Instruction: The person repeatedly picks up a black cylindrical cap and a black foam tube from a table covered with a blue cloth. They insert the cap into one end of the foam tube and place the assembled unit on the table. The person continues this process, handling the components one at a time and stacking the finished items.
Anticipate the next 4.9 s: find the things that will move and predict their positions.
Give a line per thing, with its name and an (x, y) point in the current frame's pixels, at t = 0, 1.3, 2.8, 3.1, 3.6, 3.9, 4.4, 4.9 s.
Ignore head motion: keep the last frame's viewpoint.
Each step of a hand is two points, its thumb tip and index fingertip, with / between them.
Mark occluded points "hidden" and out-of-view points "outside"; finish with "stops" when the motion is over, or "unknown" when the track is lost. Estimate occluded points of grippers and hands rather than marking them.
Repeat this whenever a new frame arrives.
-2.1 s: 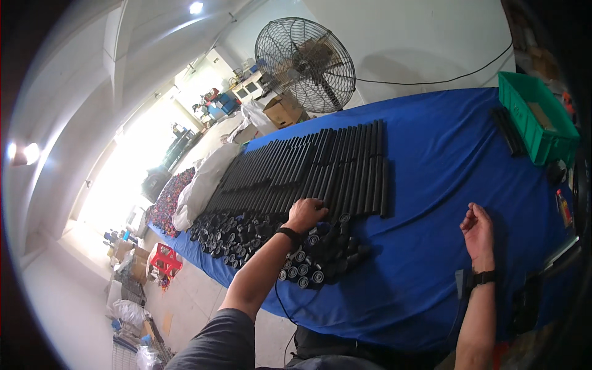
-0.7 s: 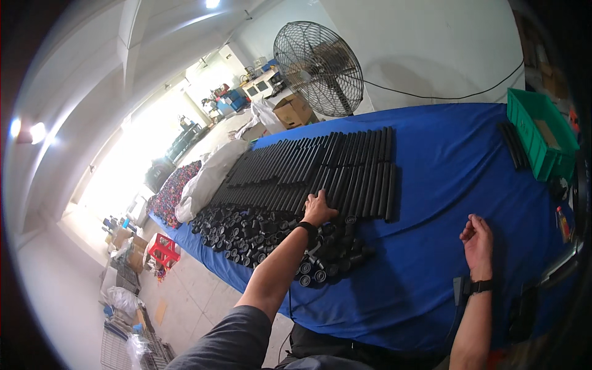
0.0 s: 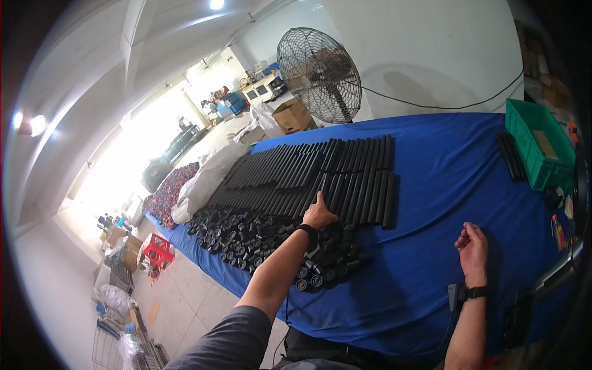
bunch of three black tubes: (321, 188) (410, 282) (408, 293) (402, 291) stops
left hand: (335, 220)/(317, 191) (373, 295)/(400, 267) (374, 305)/(396, 273) (325, 217)/(321, 196) (307, 197)/(302, 186) (307, 188)/(301, 177) (299, 197)/(295, 187) (293, 214)/(289, 204)
right hand: (471, 224)/(468, 225) (479, 223)/(474, 223) (496, 224)/(489, 223) stops

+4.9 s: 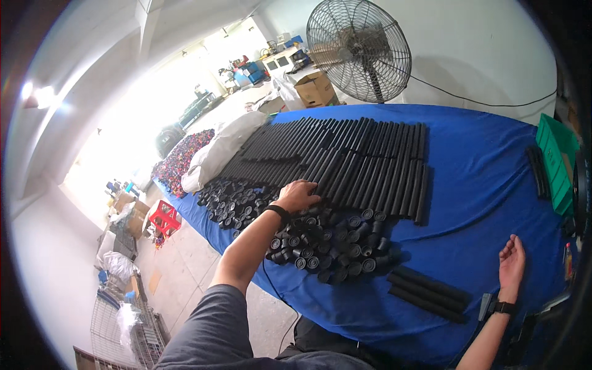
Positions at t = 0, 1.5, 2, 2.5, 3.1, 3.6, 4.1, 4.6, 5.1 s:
pair of black tubes: (317, 168) (316, 157) (317, 160) (322, 157) (319, 151) (449, 261) (449, 269) (445, 283) (443, 276)
left hand: (318, 195)/(314, 183) (323, 190)/(311, 164) (324, 189)/(317, 174) (319, 190)/(314, 173) (313, 180)/(312, 165) (408, 267)/(431, 257) (412, 273)/(437, 259) (409, 316)/(440, 285) (411, 280)/(429, 246)
right hand: (519, 239)/(514, 236) (518, 238)/(513, 236) (517, 238)/(512, 235) (517, 237)/(512, 235) (517, 239)/(513, 236) (519, 239)/(515, 237) (494, 244)/(488, 237) (471, 268)/(465, 258) (471, 266)/(467, 251)

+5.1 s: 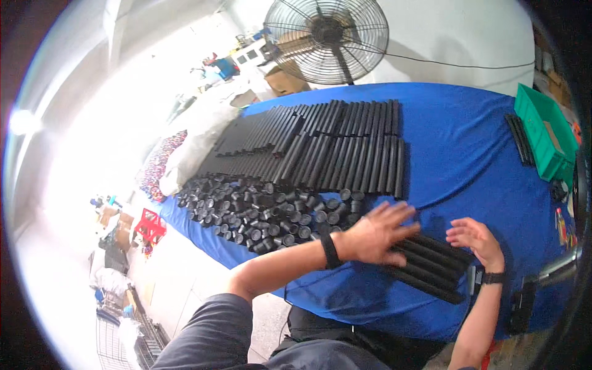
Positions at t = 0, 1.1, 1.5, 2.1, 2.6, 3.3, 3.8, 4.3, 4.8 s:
pair of black tubes: (292, 156) (291, 144) (292, 136) (450, 223) (446, 234) (442, 230) stops
pair of black tubes: (396, 167) (396, 167) (396, 167) (396, 167) (396, 167) (396, 167) (396, 167) (404, 157) (450, 195)
left hand: (398, 257)/(412, 221) (295, 169)/(285, 166) (291, 161)/(282, 155) (415, 229)/(421, 216) (421, 232)/(432, 223) (417, 292)/(452, 252) (406, 186)/(402, 167) (405, 193)/(403, 169) (417, 201)/(436, 185)
right hand: (458, 236)/(453, 222) (467, 224)/(460, 215) (469, 220)/(461, 215) (498, 203)/(487, 202) (486, 203)/(477, 204) (483, 208)/(476, 205) (476, 214)/(472, 208) (478, 213)/(473, 208) (486, 208)/(481, 203)

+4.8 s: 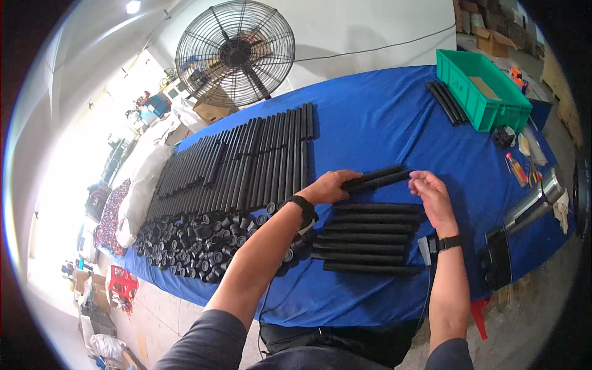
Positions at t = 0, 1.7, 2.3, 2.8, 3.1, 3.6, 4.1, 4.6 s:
pair of black tubes: (375, 179) (369, 194) stops
single black tube: (311, 120) (318, 115) (323, 115) (361, 130) (385, 182) (327, 179) (230, 270) (287, 272)
left hand: (344, 195)/(360, 174) (328, 126)/(318, 130) (327, 129)/(311, 127) (342, 149)/(336, 143) (347, 179)/(353, 170) (316, 230)/(316, 217) (276, 304)/(281, 290) (314, 322)/(323, 308)
right hand: (417, 181)/(411, 178) (411, 191)/(408, 182) (408, 191)/(405, 183) (418, 180)/(417, 173) (425, 173)/(427, 166) (403, 237)/(414, 205) (380, 274)/(381, 241) (379, 275)/(389, 242)

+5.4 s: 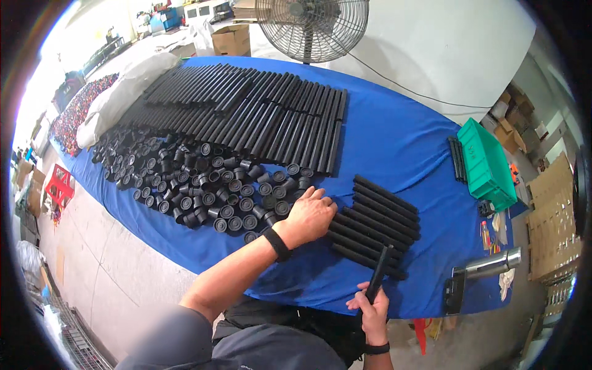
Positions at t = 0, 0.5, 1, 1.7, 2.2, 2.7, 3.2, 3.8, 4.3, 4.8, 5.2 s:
single black tube: (376, 280) (378, 287) (367, 316) (371, 323) (406, 324) (370, 313) (368, 306) (365, 308) (374, 331) (347, 313) (336, 304)
black cylindrical cap: (337, 220) (347, 226) (344, 293) (342, 303) (335, 300) (333, 313) (333, 309) (342, 302) (341, 320) (337, 266) (333, 262)
left hand: (326, 218)/(330, 211) (342, 229)/(348, 218) (343, 278)/(359, 282) (347, 288)/(359, 295) (345, 291)/(350, 293) (356, 303)/(376, 294) (354, 297)/(372, 291) (352, 288)/(371, 286) (361, 311)/(382, 310) (333, 251)/(346, 255) (327, 242)/(346, 251)
right hand: (359, 293)/(361, 287) (362, 298)/(363, 293) (353, 328)/(364, 322) (364, 329)/(376, 323) (385, 327)/(393, 317) (401, 312)/(390, 303) (398, 308)/(387, 295) (358, 326)/(364, 313) (362, 329)/(372, 318) (350, 328)/(341, 321) (343, 321)/(328, 317)

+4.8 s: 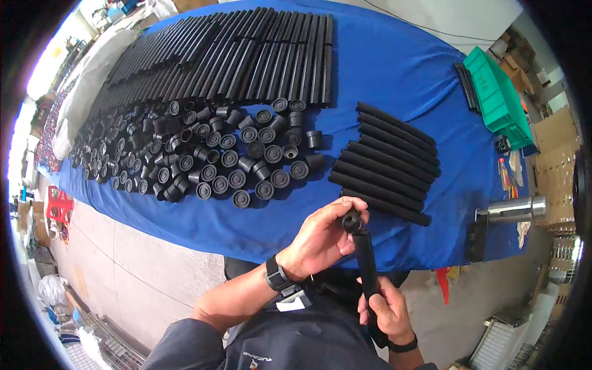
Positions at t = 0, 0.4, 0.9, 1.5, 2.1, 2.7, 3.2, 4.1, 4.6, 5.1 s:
single black tube: (368, 275) (356, 269) (356, 257) (355, 254) (356, 257) (399, 233) (397, 247) (385, 253) (395, 241) (403, 245)
black cylindrical cap: (352, 221) (347, 218) (348, 206) (347, 208) (341, 203) (395, 147) (388, 186) hidden hidden hidden
left hand: (344, 202)/(362, 205) (335, 192)/(361, 201) (339, 179)/(355, 192) (339, 183)/(354, 196) (328, 162)/(351, 193) (393, 102)/(407, 135) (397, 163)/(402, 190) (405, 183)/(392, 203) (414, 183)/(407, 198) (416, 180)/(407, 196)
right hand: (374, 294)/(362, 284) (365, 288)/(348, 281) (358, 277)/(346, 274) (347, 278)/(355, 267) (361, 275)/(351, 278) (407, 250)/(385, 238) (417, 289)/(386, 289) (378, 284)/(373, 270) (367, 269)/(355, 263) (389, 270)/(390, 260)

